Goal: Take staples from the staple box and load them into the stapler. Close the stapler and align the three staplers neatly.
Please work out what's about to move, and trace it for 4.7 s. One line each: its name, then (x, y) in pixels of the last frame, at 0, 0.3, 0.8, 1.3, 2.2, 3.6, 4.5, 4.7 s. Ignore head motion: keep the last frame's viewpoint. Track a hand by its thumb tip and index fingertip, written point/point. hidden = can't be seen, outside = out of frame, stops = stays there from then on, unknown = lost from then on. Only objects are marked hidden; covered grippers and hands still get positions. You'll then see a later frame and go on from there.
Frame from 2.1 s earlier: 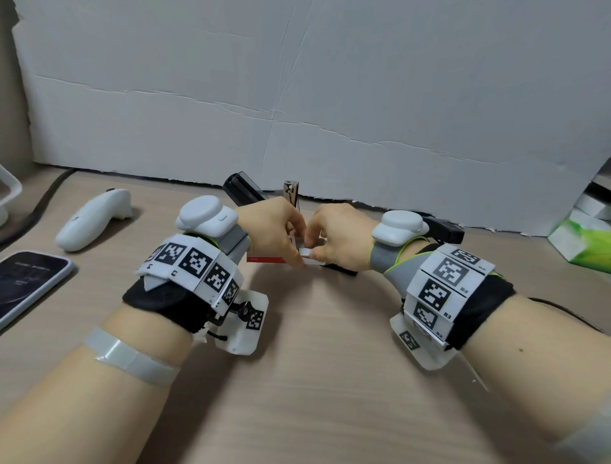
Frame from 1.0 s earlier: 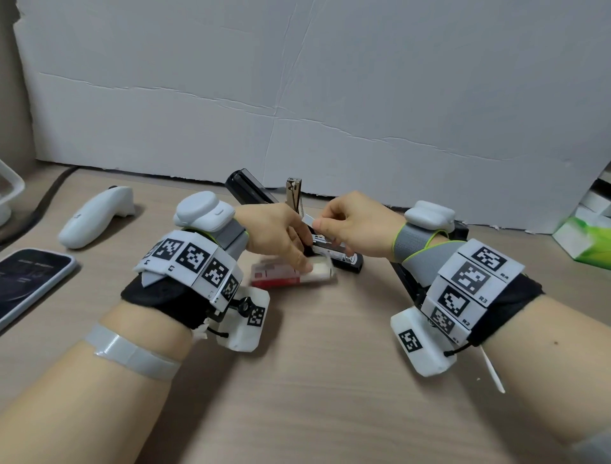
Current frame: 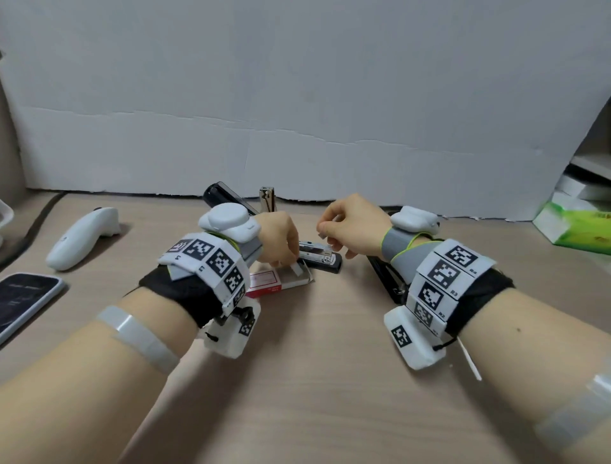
black stapler with gray top: (301, 251) (301, 251) (301, 251) (278, 242) (280, 243) (282, 236) (316, 249) (319, 251)
strip of silver staples: (322, 236) (318, 232) (306, 235) (298, 242) (298, 244) hidden hidden hidden
left hand: (294, 257)/(295, 260) (294, 270)/(294, 267) (260, 240)/(250, 248) (232, 186)/(225, 192) (230, 188)/(231, 190) (258, 196)/(265, 169) (321, 248)/(337, 224) (330, 247)/(338, 222)
right hand: (325, 227)/(320, 236) (326, 227)/(318, 233) (309, 233)/(305, 238) (303, 235)/(302, 240) (303, 240)/(302, 244) (324, 275)/(333, 262) (332, 279)/(335, 253) (349, 262)/(350, 237)

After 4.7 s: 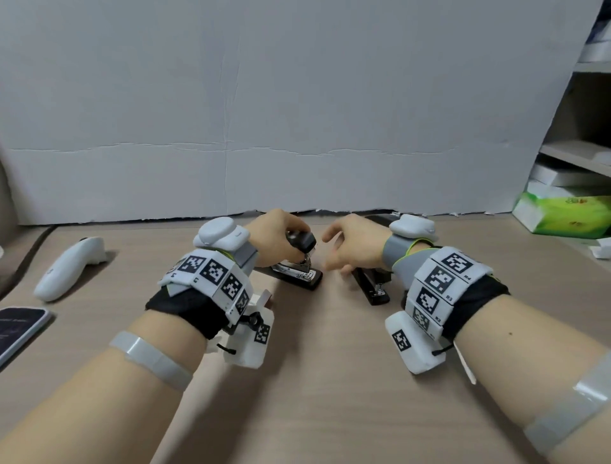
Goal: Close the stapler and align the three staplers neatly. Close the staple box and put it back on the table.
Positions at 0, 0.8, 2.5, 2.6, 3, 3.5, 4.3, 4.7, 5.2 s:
black stapler with gray top: (294, 260) (296, 271) hidden (283, 232) (289, 233) (293, 235) (291, 225) (290, 225) (285, 244)
small black stapler: (370, 284) (366, 277) (304, 232) (310, 235) stops
black stapler with rounded top: (382, 221) (382, 221) (382, 221) (382, 221) (382, 221) (385, 241) (327, 227) (325, 225) (326, 241)
left hand: (302, 255)/(310, 231) (309, 243)/(293, 241) unknown
right hand: (322, 268)/(324, 244) (360, 275)/(377, 276) (308, 226)/(311, 229) (313, 218)/(315, 230) (394, 213)/(401, 225) (384, 221)/(388, 235) (325, 212)/(328, 224) (327, 212)/(329, 223) (328, 222)/(329, 222)

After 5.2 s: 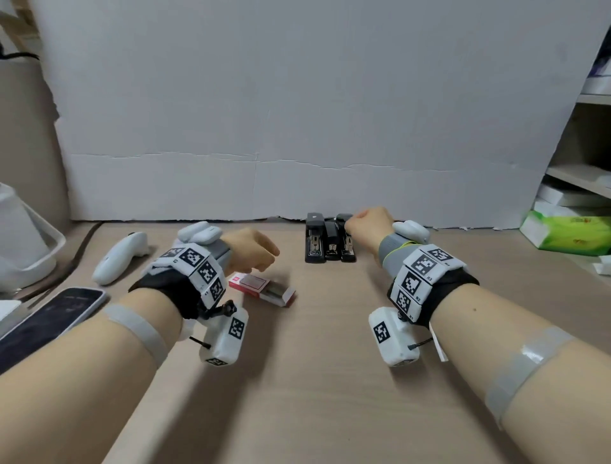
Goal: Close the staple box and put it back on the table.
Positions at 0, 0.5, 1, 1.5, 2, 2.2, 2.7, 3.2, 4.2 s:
red and white staple box: (262, 288) (279, 298) (311, 273) (328, 265) (328, 262) (330, 254) (348, 226) (346, 213) (368, 243)
left hand: (265, 266)/(280, 259) (261, 309)/(270, 291) (297, 287)/(304, 267) (329, 276)/(332, 254) (324, 274)/(328, 244) (328, 272)/(334, 233) (330, 244)/(344, 221) (326, 220)/(327, 204) (317, 262)/(302, 249)
right hand: (348, 228)/(349, 228) (310, 297)/(310, 300) (334, 275)/(338, 266) (341, 255)/(333, 262) (345, 266)/(335, 266) (344, 263)/(340, 260) (356, 239)/(347, 224) (345, 220)/(352, 217) (356, 250)/(377, 251)

